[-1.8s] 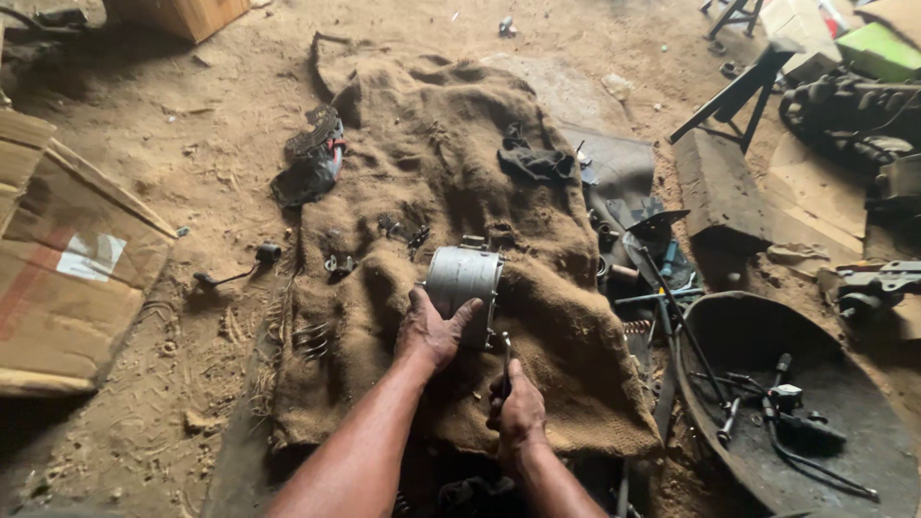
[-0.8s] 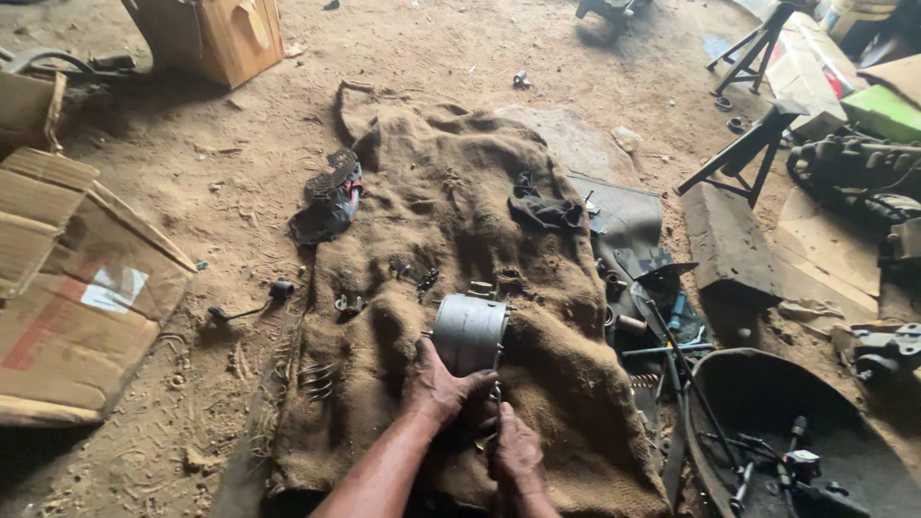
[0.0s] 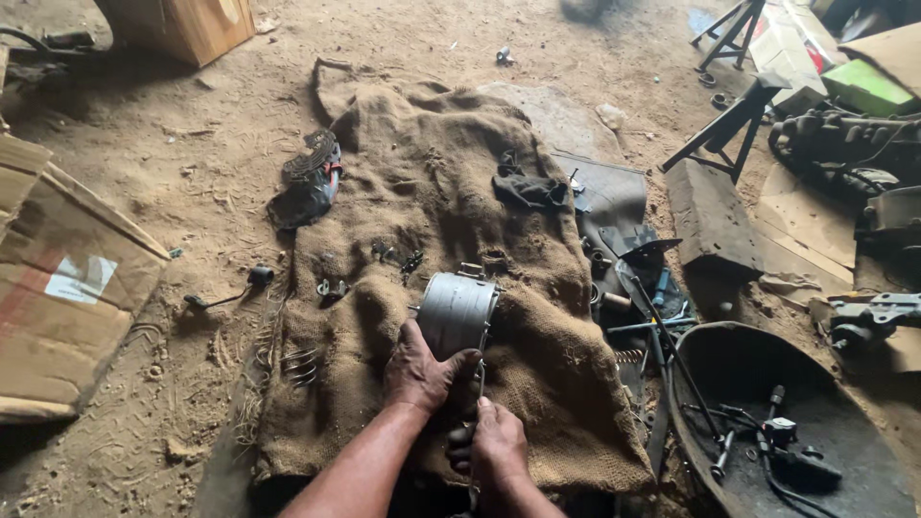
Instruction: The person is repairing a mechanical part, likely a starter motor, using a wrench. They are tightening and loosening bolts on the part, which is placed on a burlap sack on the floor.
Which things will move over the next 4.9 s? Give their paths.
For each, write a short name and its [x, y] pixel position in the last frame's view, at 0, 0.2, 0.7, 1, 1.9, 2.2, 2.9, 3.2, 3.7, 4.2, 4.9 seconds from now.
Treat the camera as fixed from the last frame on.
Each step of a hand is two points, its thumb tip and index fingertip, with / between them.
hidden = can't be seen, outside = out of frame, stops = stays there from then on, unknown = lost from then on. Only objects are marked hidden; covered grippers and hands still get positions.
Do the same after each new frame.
steel ring wrench: [478, 429] [473, 418] [513, 413] [491, 425] [480, 431] [472, 438] [475, 430] [475, 430] [473, 435] [479, 432] [481, 429]
left hand: [481, 356]/[416, 320] [476, 346]/[410, 311] [471, 345]/[387, 314] [457, 347]/[423, 346] [449, 348]/[417, 360] [432, 334]/[394, 332] [181, 392]/[179, 366] [204, 306]/[185, 304] [165, 302]/[150, 298] [169, 342]/[154, 334] [209, 337]/[190, 331]
right hand: [485, 396]/[472, 412] [484, 395]/[465, 407] [521, 400]/[500, 413] [497, 403]/[485, 427] [486, 397]/[468, 418] [475, 398]/[460, 419] [484, 393]/[465, 418] [480, 395]/[462, 420] [476, 396]/[462, 420] [483, 394]/[466, 415] [484, 390]/[468, 413]

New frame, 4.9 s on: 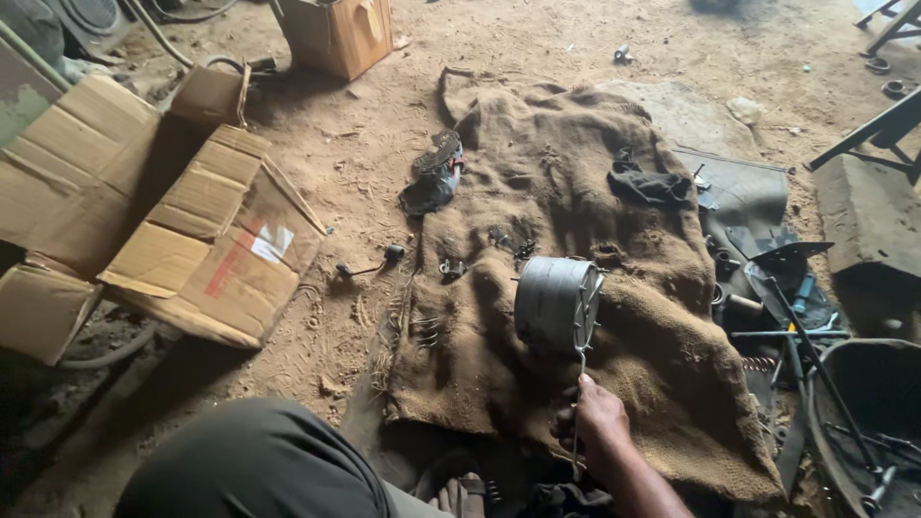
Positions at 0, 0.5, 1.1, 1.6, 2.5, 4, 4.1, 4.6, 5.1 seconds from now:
silver cylindrical metal housing: [557, 304] [557, 304] [559, 300] [548, 304] [527, 300] [531, 304] [524, 307] [527, 298] [528, 297]
steel ring wrench: [578, 413] [573, 397] [569, 420] [530, 422] [614, 373] [535, 406] [533, 410] [615, 338] [540, 397]
left hand: [370, 287]/[354, 283] [474, 261]/[449, 243] [576, 296]/[497, 270] [550, 297]/[484, 279] [524, 302]/[466, 289] [519, 305]/[463, 299] [524, 307]/[462, 298] [520, 297]/[464, 292] [522, 300]/[467, 299]
right hand: [584, 376]/[566, 396] [580, 386]/[562, 403] [579, 387]/[559, 401] [547, 390]/[527, 400] [583, 348]/[594, 358] [562, 360]/[548, 363] [562, 368]/[549, 373] [577, 336]/[584, 340] [566, 350]/[550, 358]

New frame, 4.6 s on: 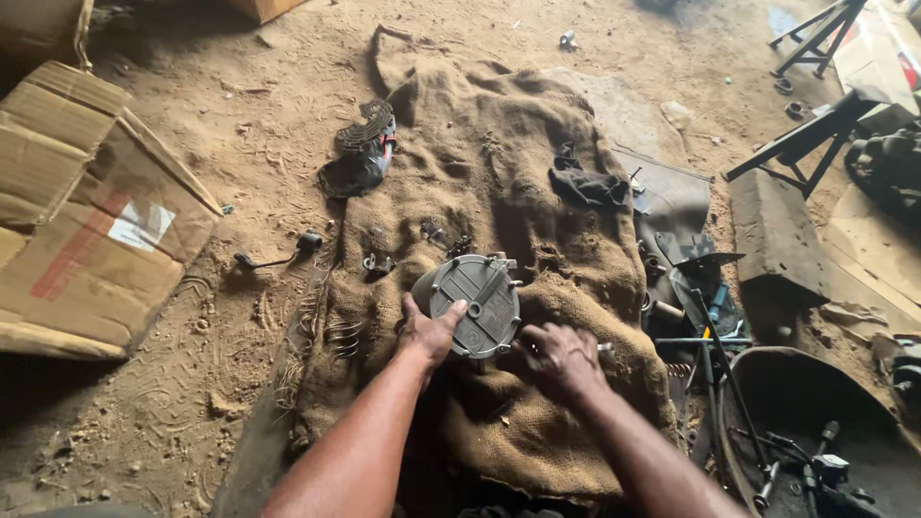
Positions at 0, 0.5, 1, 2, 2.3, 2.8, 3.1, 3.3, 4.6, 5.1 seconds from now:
silver cylindrical metal housing: [469, 305] [469, 301] [470, 302] [473, 299] [464, 309] [478, 272] [458, 277] [458, 270] [485, 331] [494, 314]
steel ring wrench: [555, 348] [476, 405] [472, 408] [500, 409] [533, 409] [524, 372] [558, 420] [568, 421] [538, 427] [537, 362]
left hand: [462, 304]/[399, 293] [463, 305]/[401, 298] [463, 305]/[400, 296] [467, 303]/[404, 296] [458, 330]/[413, 331] [466, 278]/[409, 292] [441, 266]/[445, 284] [442, 256]/[441, 297] [488, 305]/[417, 297] [509, 293]/[436, 286]
right hand: [518, 346]/[524, 348] [504, 356]/[488, 364] [499, 355]/[483, 359] [509, 353]/[496, 362] [507, 355]/[501, 366] [530, 314]/[513, 321] [568, 358]/[552, 366] [580, 360]/[560, 368] [523, 363]/[515, 369] [533, 336]/[529, 338]

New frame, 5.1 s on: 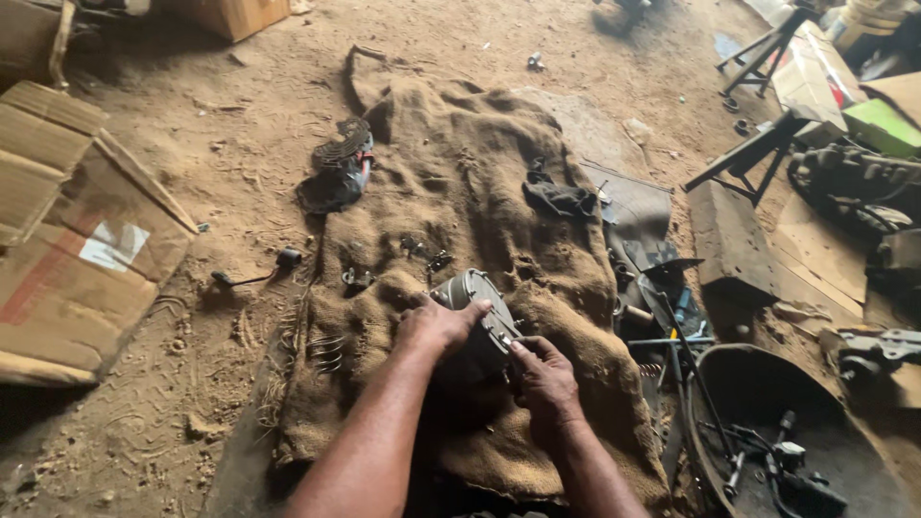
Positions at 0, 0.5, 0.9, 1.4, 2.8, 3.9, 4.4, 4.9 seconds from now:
silver cylindrical metal housing: [475, 322] [471, 325] [470, 322] [470, 321] [474, 323] [476, 321] [470, 302] [479, 314]
steel ring wrench: [518, 367] [511, 356] [510, 345] [499, 354] [514, 337] [526, 354] [469, 333] [500, 265]
left hand: [489, 301]/[417, 297] [488, 302]/[414, 298] [484, 299]/[418, 303] [479, 296]/[408, 296] [472, 297]/[404, 292] [479, 284]/[406, 283] [487, 297]/[417, 278] [482, 294]/[412, 284]
right hand: [514, 342]/[510, 344] [502, 330]/[498, 331] [497, 326]/[499, 332] [478, 392]/[503, 337] [528, 325]/[528, 338] [537, 344]/[545, 366] [461, 370]/[469, 336] [490, 233]/[490, 245]

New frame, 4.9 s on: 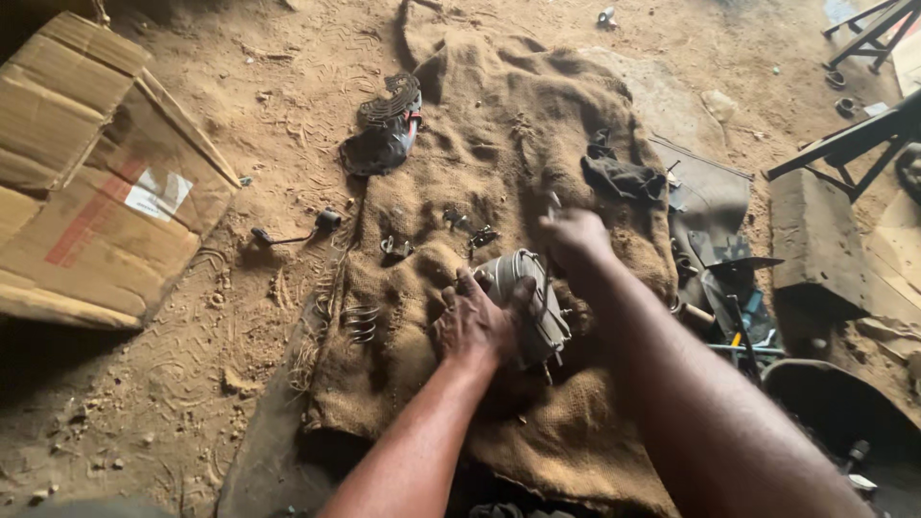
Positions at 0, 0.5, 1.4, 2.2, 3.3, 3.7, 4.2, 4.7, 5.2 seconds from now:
silver cylindrical metal housing: [521, 307] [518, 308] [520, 317] [523, 326] [500, 331] [506, 332] [517, 333] [514, 334] [506, 333]
steel ring wrench: [548, 256] [597, 277] [576, 352] [551, 402] [629, 361] [613, 278] [448, 233] [461, 229] [484, 223]
left hand: [527, 287]/[452, 267] [502, 273]/[459, 262] [483, 315]/[483, 330] [565, 313]/[553, 277] [483, 290]/[472, 292] [481, 271]/[481, 256] [466, 250]/[463, 264] [476, 245]/[465, 259] [488, 247]/[473, 263]
right hand: [541, 220]/[540, 233] [595, 262]/[592, 275] [562, 348]/[561, 355] [561, 362]/[546, 374] [646, 326]/[627, 317] [610, 275]/[601, 265] [598, 283]/[594, 266] [605, 298]/[599, 285] [579, 317]/[572, 309]

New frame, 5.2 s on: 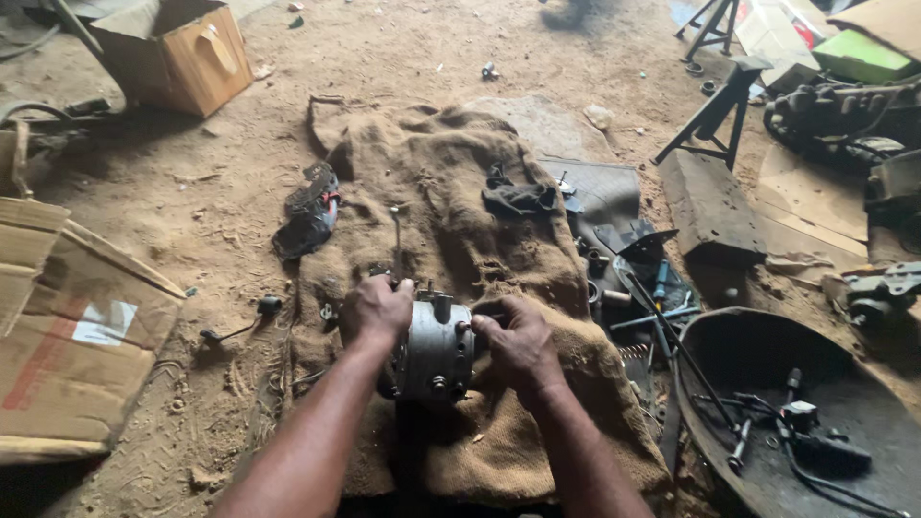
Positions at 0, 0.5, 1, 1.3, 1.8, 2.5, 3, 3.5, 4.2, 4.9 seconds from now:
silver cylindrical metal housing: [433, 350] [437, 344] [446, 346] [436, 343] [430, 328] [426, 325] [425, 324] [427, 325] [427, 316] [420, 316]
steel ring wrench: [397, 262] [401, 307] [389, 314] [396, 321] [362, 290] [354, 255] [360, 262] [366, 264] [361, 266] [339, 269]
long T-handle socket wrench: [676, 342] [676, 342] [694, 350] [672, 351] [656, 398] [523, 412] [533, 407] [542, 407] [535, 343] [530, 341]
left hand: [405, 282]/[398, 299] [409, 314]/[395, 316] [399, 310]/[406, 316] [399, 318]/[388, 312] [391, 266]/[382, 267] [389, 267]/[386, 282] [385, 267]/[387, 284] [389, 269]/[391, 282] [382, 268]/[379, 279] [384, 272]/[387, 290]
right hand: [479, 317]/[476, 313] [653, 243]/[647, 243] [733, 439]/[740, 430] [704, 422]/[715, 388] [696, 434]/[696, 416] [577, 453]/[601, 479] [591, 450]/[616, 483] [601, 456]/[623, 477] [612, 377]/[594, 361] [595, 365]/[585, 353]

